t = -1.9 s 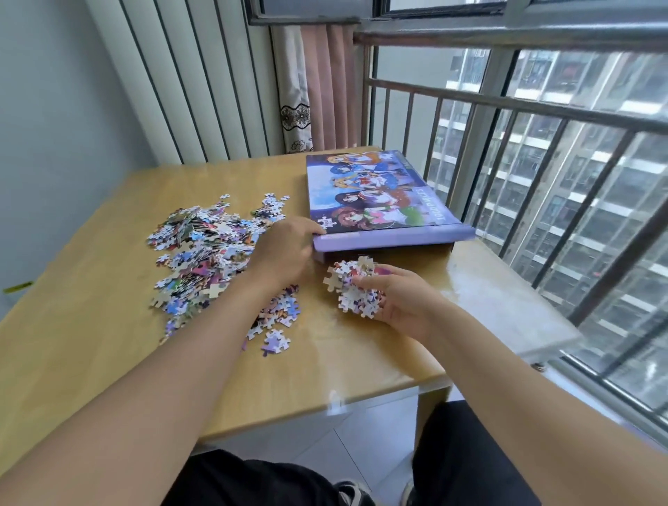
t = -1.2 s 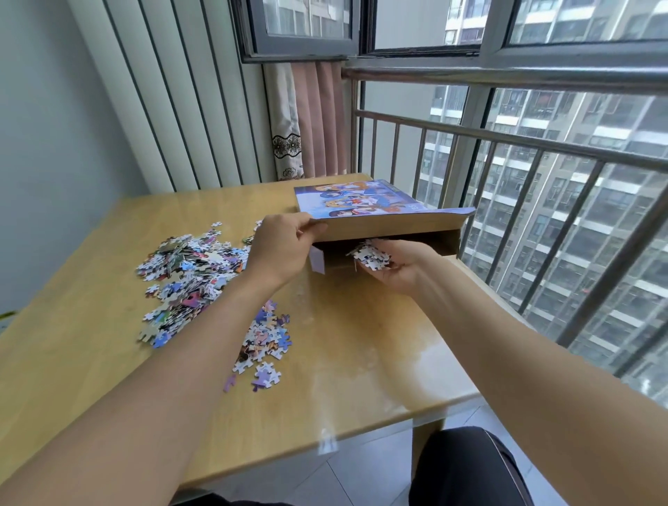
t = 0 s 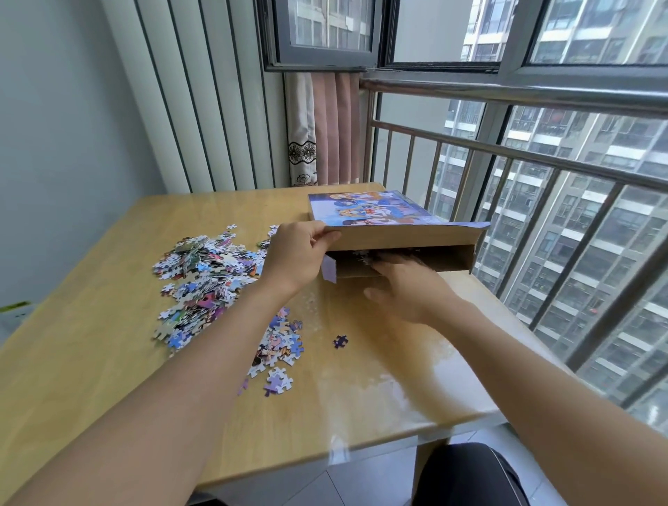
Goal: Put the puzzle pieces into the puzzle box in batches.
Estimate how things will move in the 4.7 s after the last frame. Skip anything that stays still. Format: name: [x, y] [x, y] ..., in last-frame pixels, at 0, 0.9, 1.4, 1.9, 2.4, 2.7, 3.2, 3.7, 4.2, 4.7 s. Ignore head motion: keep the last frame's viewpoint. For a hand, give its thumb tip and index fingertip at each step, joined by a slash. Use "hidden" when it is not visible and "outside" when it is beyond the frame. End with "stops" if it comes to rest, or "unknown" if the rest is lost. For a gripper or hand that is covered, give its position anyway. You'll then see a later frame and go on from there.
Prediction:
pile of puzzle pieces: [214, 287] [214, 287] [226, 305] [221, 305] [205, 301] stops
handful of puzzle pieces: hidden hidden hidden hidden hidden [188, 261] [195, 261] [230, 231] [256, 274] [280, 277]
left hand: [334, 230]/[334, 233] [272, 274]/[274, 270] [183, 271]/[168, 260] [176, 268]/[169, 255] [163, 273]/[167, 259] [159, 270]/[163, 258] [165, 273]/[171, 260] [163, 269]/[171, 263] [229, 274]/[228, 259] [250, 268]/[261, 258]
right hand: [367, 288]/[367, 259] [300, 336]/[281, 329] [259, 244]/[271, 229] [225, 241]/[243, 245] [184, 273]/[173, 232] [194, 276]/[174, 259] [209, 271]/[191, 240] [220, 238]/[232, 235] [255, 262]/[259, 270] [277, 271]/[270, 278]

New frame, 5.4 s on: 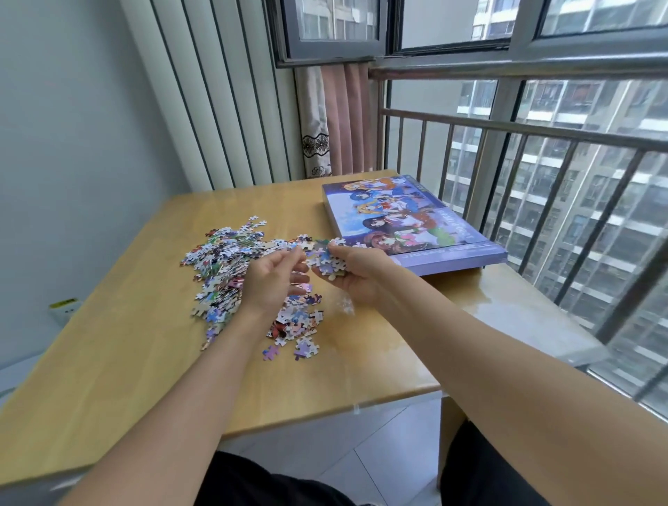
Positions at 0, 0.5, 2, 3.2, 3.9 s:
purple puzzle box: [399, 221] [399, 221] [411, 198] [408, 187] [403, 163]
handful of puzzle pieces: [327, 258] [320, 271] [416, 230] [388, 204] hidden
left hand: [297, 251]/[305, 260] [306, 269]/[300, 265] [363, 190]/[360, 194] [351, 166]/[353, 173] [333, 140]/[337, 154]
right hand: [323, 250]/[324, 257] [313, 264]/[314, 271] [412, 218]/[406, 225] [437, 170]/[417, 184] [395, 184]/[393, 192]

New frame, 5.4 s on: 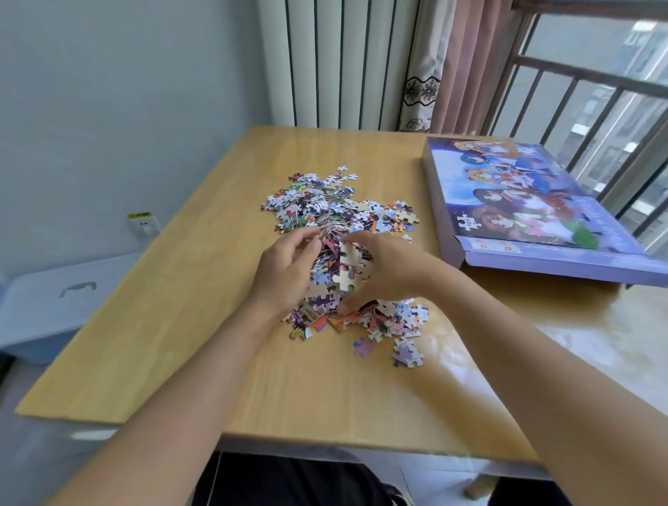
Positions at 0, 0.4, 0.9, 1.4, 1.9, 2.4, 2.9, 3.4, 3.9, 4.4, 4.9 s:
purple puzzle box: [517, 207] [517, 207] [517, 207] [517, 207] [517, 207] [517, 207] [517, 207] [522, 198] [546, 180] [562, 171] [551, 186]
pile of puzzle pieces: [336, 245] [343, 224] stops
handful of puzzle pieces: [336, 266] [340, 266] [346, 258] [349, 254] [359, 250] [387, 238] [454, 306] [525, 305] [552, 224] [529, 191] [558, 210]
left hand: [316, 241]/[321, 226] [326, 280]/[336, 227] [336, 275]/[339, 225] [339, 259]/[344, 222] [376, 263]/[348, 201] [351, 253]/[341, 217] [400, 250]/[410, 213] [474, 212]/[484, 212] [513, 162]/[509, 166] [524, 136]/[526, 139] [522, 170]/[513, 179]
right hand: [337, 307]/[343, 234] [346, 322]/[345, 229] [349, 285]/[358, 216] [358, 254]/[359, 247] [348, 258]/[363, 250] [364, 241]/[383, 218] [442, 310]/[434, 298] [519, 298]/[501, 294] [556, 204]/[542, 206] [638, 141]/[570, 159] [525, 308]/[551, 312]

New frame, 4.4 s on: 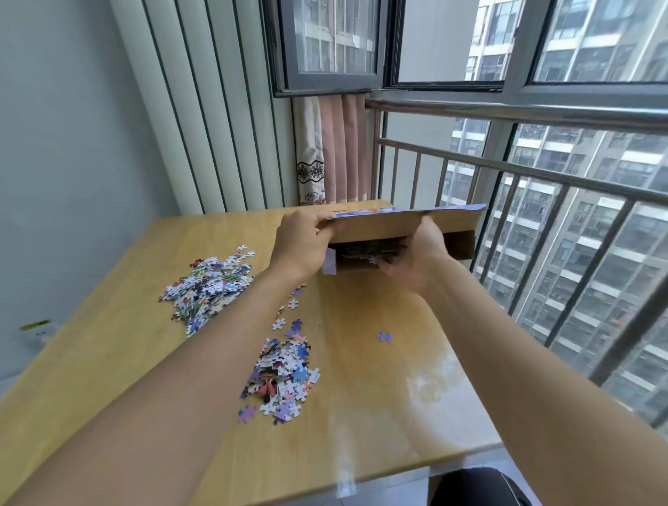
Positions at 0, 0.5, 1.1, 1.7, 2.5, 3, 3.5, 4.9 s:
purple puzzle box: [395, 232] [391, 243] [378, 256] [377, 259] [377, 259] [377, 259] [377, 259] [385, 249]
pile of puzzle pieces: [217, 294] [217, 294] [217, 294] [217, 294] [188, 337] [218, 326] stops
handful of puzzle pieces: [367, 252] [380, 266] hidden hidden hidden hidden hidden hidden
handful of puzzle pieces: hidden hidden hidden hidden hidden [226, 320] [252, 303] [389, 336]
blue puzzle piece: [384, 337] [384, 337] [361, 351] hidden hidden hidden hidden hidden
left hand: [340, 220]/[344, 221] [348, 242]/[346, 248] [331, 294]/[340, 289] [196, 329]/[192, 317] [218, 325]/[186, 303] [212, 323]/[196, 295] [214, 330]/[200, 300] [339, 273]/[339, 270]
right hand: [415, 212]/[388, 226] [385, 343]/[397, 343] [359, 356]/[360, 350] [269, 326]/[272, 303] [198, 306]/[237, 303] [211, 309]/[227, 314] [243, 302]/[264, 287] [386, 338]/[384, 336]

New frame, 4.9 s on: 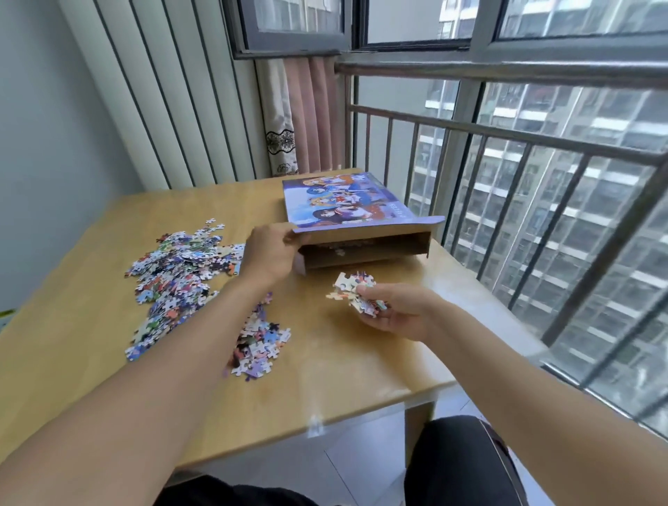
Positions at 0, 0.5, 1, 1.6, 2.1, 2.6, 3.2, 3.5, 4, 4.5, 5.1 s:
purple puzzle box: [355, 214] [372, 199] [373, 196] [370, 142] [361, 213] [349, 215] stops
pile of puzzle pieces: [193, 282] [193, 282] [193, 282] [193, 282] [193, 282] [183, 315] [181, 302] [198, 302] [189, 310] stops
handful of puzzle pieces: [357, 293] [355, 219] [340, 212] hidden hidden hidden hidden hidden hidden hidden hidden
left hand: [306, 235]/[306, 233] [314, 195]/[313, 195] [305, 186]/[308, 183] [293, 106]/[290, 143] [309, 226]/[304, 246] [213, 287]/[209, 274] [141, 275]/[154, 260] [146, 261]/[141, 255] [145, 263]/[136, 252] [180, 277]/[176, 255] [182, 286]/[178, 252]
right hand: [353, 294]/[352, 294] [368, 213]/[364, 205] [367, 238]/[358, 219] [378, 157]/[378, 164] [339, 271]/[332, 246] [224, 335]/[260, 284] [191, 226]/[216, 232] [190, 219]/[212, 215] [156, 271]/[175, 268] [179, 270]/[225, 269] [195, 262]/[227, 269]

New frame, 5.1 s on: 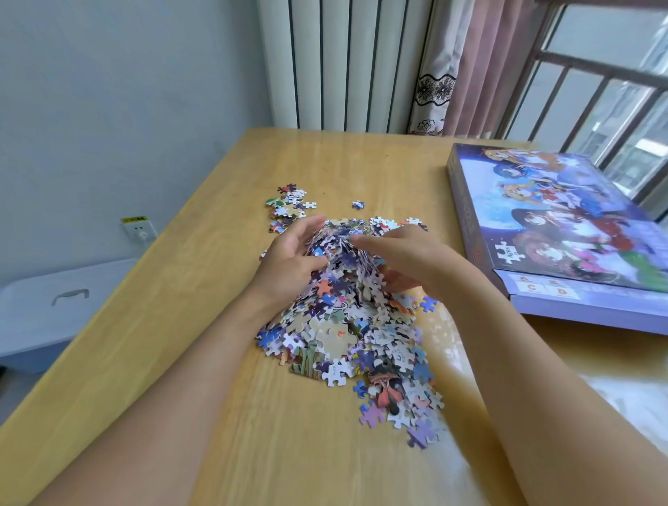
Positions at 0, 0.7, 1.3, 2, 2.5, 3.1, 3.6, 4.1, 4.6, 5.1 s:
purple puzzle box: [558, 230] [558, 230] [558, 230] [558, 230] [558, 230] [558, 230] [573, 222] [613, 207] [643, 204] outside
pile of puzzle pieces: [350, 308] [349, 317] [363, 311] stops
handful of puzzle pieces: [350, 259] [346, 249] [349, 253] [356, 247] [395, 249] [491, 359] [606, 363] [647, 267] [628, 230] hidden
left hand: [324, 261]/[326, 217] [307, 213]/[331, 208] [320, 242]/[321, 222] [298, 217]/[303, 210] [314, 228]/[317, 218] [414, 287]/[437, 254] [530, 244]/[540, 241] [625, 195]/[602, 209] [640, 161]/[634, 170] outside/[635, 12]
right hand: [351, 238]/[386, 257] [323, 256]/[349, 254] [338, 258]/[355, 255] [344, 245]/[363, 249] [378, 234]/[402, 225] [478, 350]/[465, 342] [594, 351]/[572, 344] [662, 250]/[648, 242] outside/[643, 236] outside

